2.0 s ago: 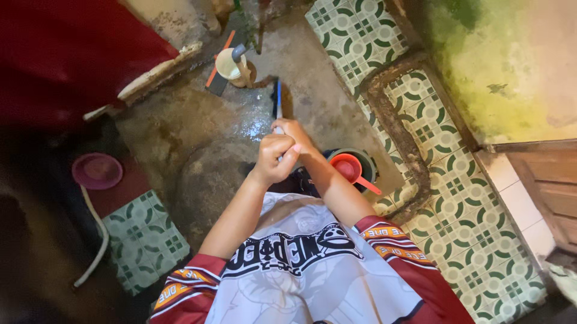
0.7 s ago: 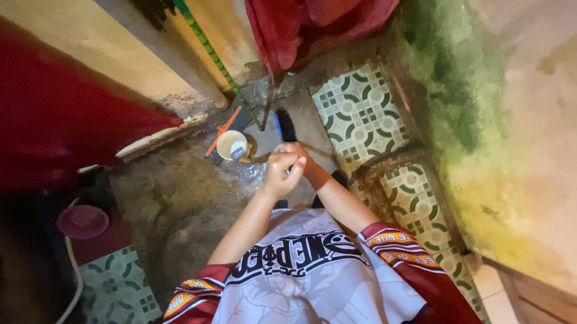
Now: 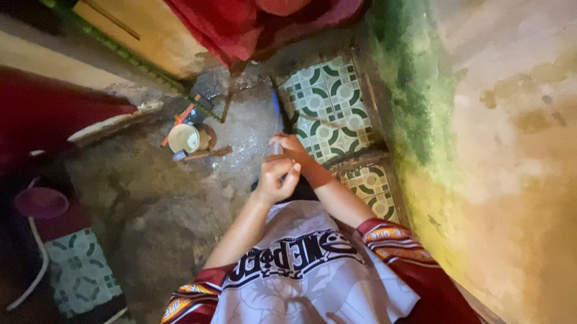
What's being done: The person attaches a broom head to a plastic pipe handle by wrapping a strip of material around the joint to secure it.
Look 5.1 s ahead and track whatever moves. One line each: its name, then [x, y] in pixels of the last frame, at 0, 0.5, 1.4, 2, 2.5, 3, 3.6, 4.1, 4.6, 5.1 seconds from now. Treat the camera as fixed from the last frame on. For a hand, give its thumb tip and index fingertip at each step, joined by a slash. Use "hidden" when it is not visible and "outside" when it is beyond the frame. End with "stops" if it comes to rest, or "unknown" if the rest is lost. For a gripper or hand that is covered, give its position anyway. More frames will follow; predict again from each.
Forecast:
broom with blue head, black bristles and white handle: [277, 108] [346, 53] [357, 57] [380, 106] [378, 195] [397, 235] [443, 287] [447, 323] outside outside
left hand: [297, 164]/[287, 175] [326, 100]/[322, 106] [358, 113]/[355, 125] [396, 162]/[393, 171] [422, 250]/[417, 259] [435, 281]/[430, 289] outside outside outside outside
right hand: [275, 153]/[270, 147] [318, 101]/[319, 97] [335, 109]/[329, 100] [357, 143]/[354, 143] [367, 216]/[364, 210] [381, 240]/[378, 240] [413, 293]/[413, 286] [413, 323]/[414, 316] outside outside

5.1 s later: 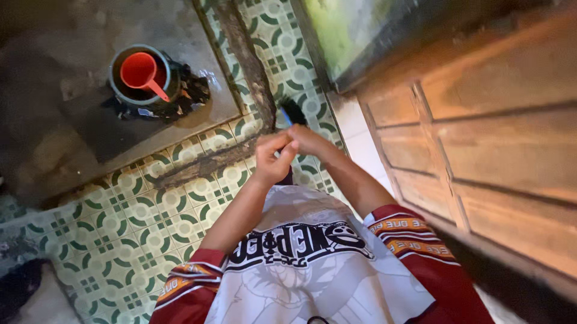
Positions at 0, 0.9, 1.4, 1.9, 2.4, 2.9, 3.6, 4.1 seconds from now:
broom with blue head, black bristles and white handle: [290, 114] [310, 179] [214, 253] [238, 285] [249, 297] outside outside outside
left hand: [294, 143]/[287, 154] [305, 251]/[297, 254] [208, 316]/[201, 317] outside outside outside outside outside
right hand: [283, 151]/[284, 146] [293, 197]/[294, 191] [220, 253]/[220, 245] [224, 270]/[224, 263] [244, 287]/[249, 278] [257, 319]/[256, 311] outside outside

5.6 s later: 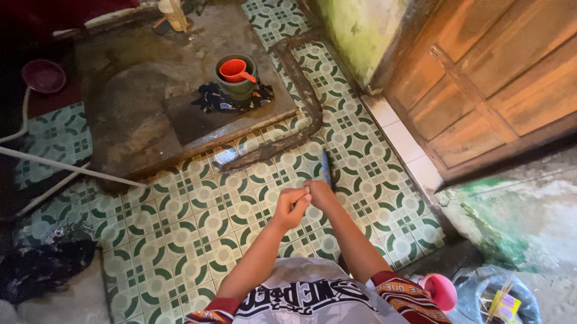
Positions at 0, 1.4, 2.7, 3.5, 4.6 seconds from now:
broom with blue head, black bristles and white handle: [325, 168] [240, 166] [273, 101] [244, 131] [212, 190]
left hand: [308, 196]/[303, 204] [253, 192]/[252, 197] [249, 110]/[245, 121] [203, 129]/[207, 141] [204, 212]/[202, 220]
right hand: [302, 195]/[306, 190] [249, 192]/[249, 188] [253, 130]/[256, 130] [223, 153]/[231, 154] [220, 215]/[224, 210]

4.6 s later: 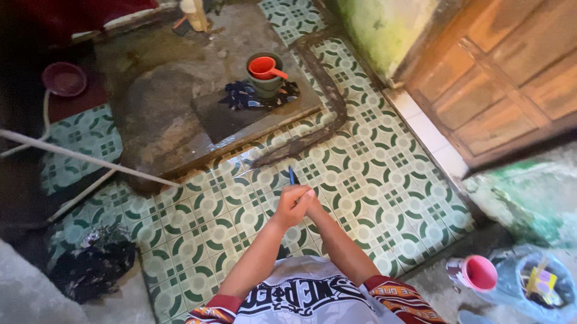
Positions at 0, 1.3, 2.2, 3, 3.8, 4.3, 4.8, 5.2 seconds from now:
broom with blue head, black bristles and white handle: [292, 176] [416, 255] [332, 232] [250, 209] [215, 169] [188, 118] [167, 127] [195, 130]
left hand: [310, 193]/[306, 200] [405, 280]/[398, 284] [303, 244]/[299, 257] [206, 236]/[203, 246] [180, 197]/[180, 204] [184, 127]/[179, 139] [178, 121]/[175, 132] [164, 132]/[160, 142]
right hand: [287, 202]/[290, 197] [372, 266]/[375, 263] [301, 239]/[302, 238] [230, 221]/[232, 217] [209, 202]/[210, 196] [203, 154]/[204, 151] [187, 161]/[188, 158] [194, 159]/[195, 159]

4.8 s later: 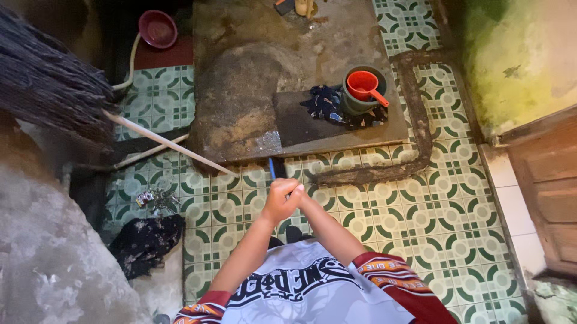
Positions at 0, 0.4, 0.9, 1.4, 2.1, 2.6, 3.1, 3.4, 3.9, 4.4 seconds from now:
broom with blue head, black bristles and white handle: [274, 169] [304, 184] [228, 223] [262, 282] outside outside [280, 307] [224, 272] [219, 242] [244, 158]
left hand: [301, 188]/[293, 196] [287, 201]/[278, 207] [235, 284]/[222, 289] outside outside outside outside [219, 319]/[213, 317] [213, 210]/[212, 188] [259, 103]/[257, 91]
right hand: [276, 199]/[277, 194] [283, 199]/[283, 197] [240, 233]/[240, 227] [246, 282]/[249, 276] outside outside/[256, 318] [258, 298]/[263, 295] [231, 267]/[237, 257] [221, 187]/[229, 183] [256, 61]/[263, 62]

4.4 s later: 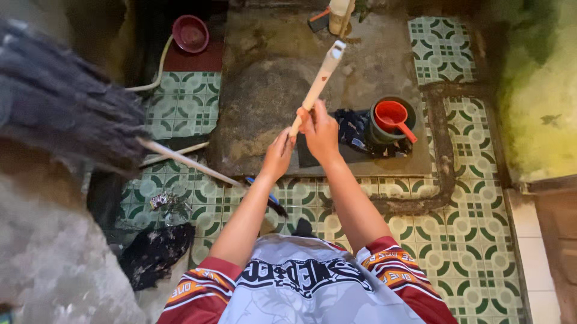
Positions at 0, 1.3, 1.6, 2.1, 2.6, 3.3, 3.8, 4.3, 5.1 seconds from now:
broom with blue head, black bristles and white handle: [270, 198] outside outside outside outside outside outside outside outside
left hand: [292, 139]/[291, 126] outside outside outside outside outside outside outside outside
right hand: [300, 108]/[306, 108] outside outside outside outside outside outside outside outside

